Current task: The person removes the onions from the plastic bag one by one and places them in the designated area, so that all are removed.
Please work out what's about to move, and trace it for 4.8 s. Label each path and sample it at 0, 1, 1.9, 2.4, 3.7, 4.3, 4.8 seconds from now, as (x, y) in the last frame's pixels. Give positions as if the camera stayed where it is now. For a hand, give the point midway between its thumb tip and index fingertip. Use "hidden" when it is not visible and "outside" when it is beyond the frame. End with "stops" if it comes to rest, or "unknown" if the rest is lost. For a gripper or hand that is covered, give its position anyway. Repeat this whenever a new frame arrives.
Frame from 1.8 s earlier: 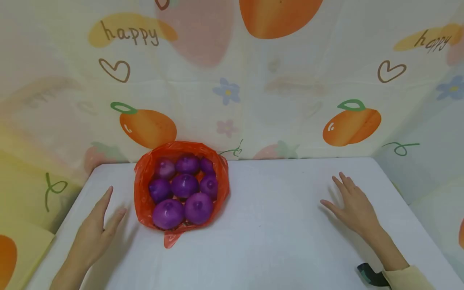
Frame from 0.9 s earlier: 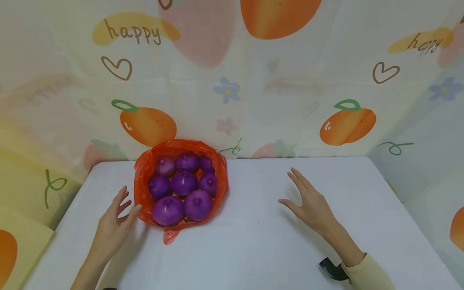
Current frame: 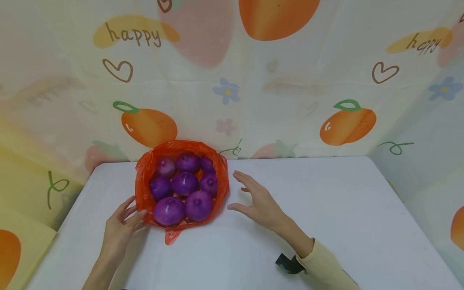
purple onion: (199, 206) (197, 207) (204, 190) (234, 166) (251, 163) stops
right hand: (226, 190) (191, 207) (199, 191) (228, 168) (244, 163) (234, 162) (207, 177)

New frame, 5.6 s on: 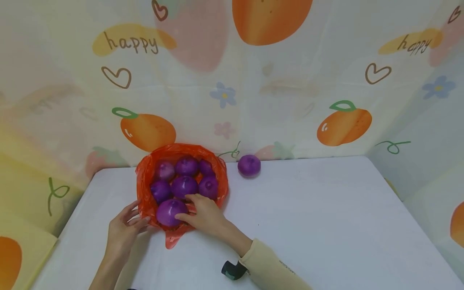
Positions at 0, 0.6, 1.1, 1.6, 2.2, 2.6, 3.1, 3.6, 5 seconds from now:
purple onion: (171, 213) (172, 213) (171, 214) (177, 209) (198, 185) (227, 164) (253, 155) (273, 156) (277, 162)
right hand: (177, 206) (168, 211) (167, 212) (173, 206) (195, 186) (223, 165) (250, 156) (270, 156) (270, 156)

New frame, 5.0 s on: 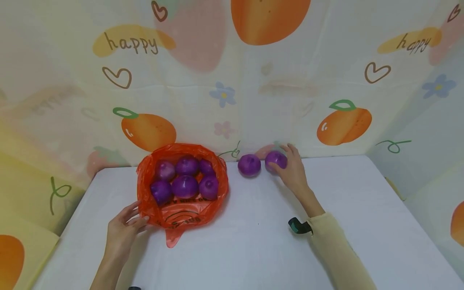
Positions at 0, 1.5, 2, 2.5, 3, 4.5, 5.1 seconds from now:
purple onion: (208, 188) (208, 188) (199, 182) (209, 170) (240, 157) (299, 154) (301, 159)
right hand: (270, 156) (203, 186) (195, 181) (206, 171) (234, 159) (293, 154) (296, 159)

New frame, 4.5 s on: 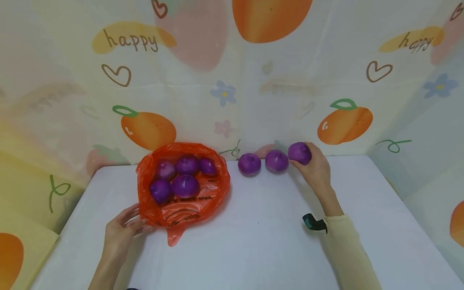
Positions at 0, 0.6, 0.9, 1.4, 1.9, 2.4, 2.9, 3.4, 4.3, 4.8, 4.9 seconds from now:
purple onion: (186, 186) (186, 186) (186, 186) (186, 186) (186, 186) (186, 186) (186, 186) (185, 186) (196, 173) (222, 160) (228, 157)
right hand: (293, 153) (297, 158) (298, 158) (285, 152) (241, 162) (202, 174) (185, 180) (181, 183) (192, 173) (218, 160) (224, 157)

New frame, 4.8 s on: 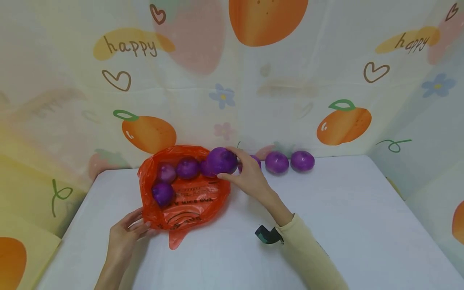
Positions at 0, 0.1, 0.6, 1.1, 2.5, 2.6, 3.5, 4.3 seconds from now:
purple onion: (222, 162) (228, 159) (260, 152) (289, 154) (326, 157) stops
right hand: (217, 162) (223, 159) (256, 153) (285, 155) (323, 157) (322, 157) (303, 144) (231, 153)

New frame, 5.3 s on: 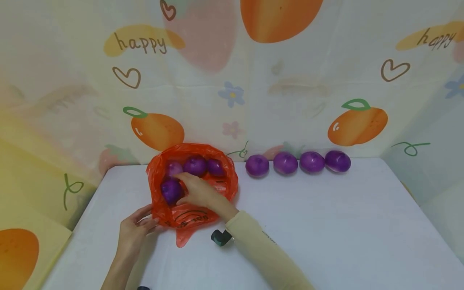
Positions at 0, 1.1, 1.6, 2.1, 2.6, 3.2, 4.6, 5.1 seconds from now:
purple onion: (172, 191) (173, 190) (182, 179) (219, 170) (249, 165) (258, 185) (253, 195) (253, 195)
right hand: (171, 188) (169, 189) (180, 180) (216, 171) (250, 163) (256, 186) (228, 184) (201, 178)

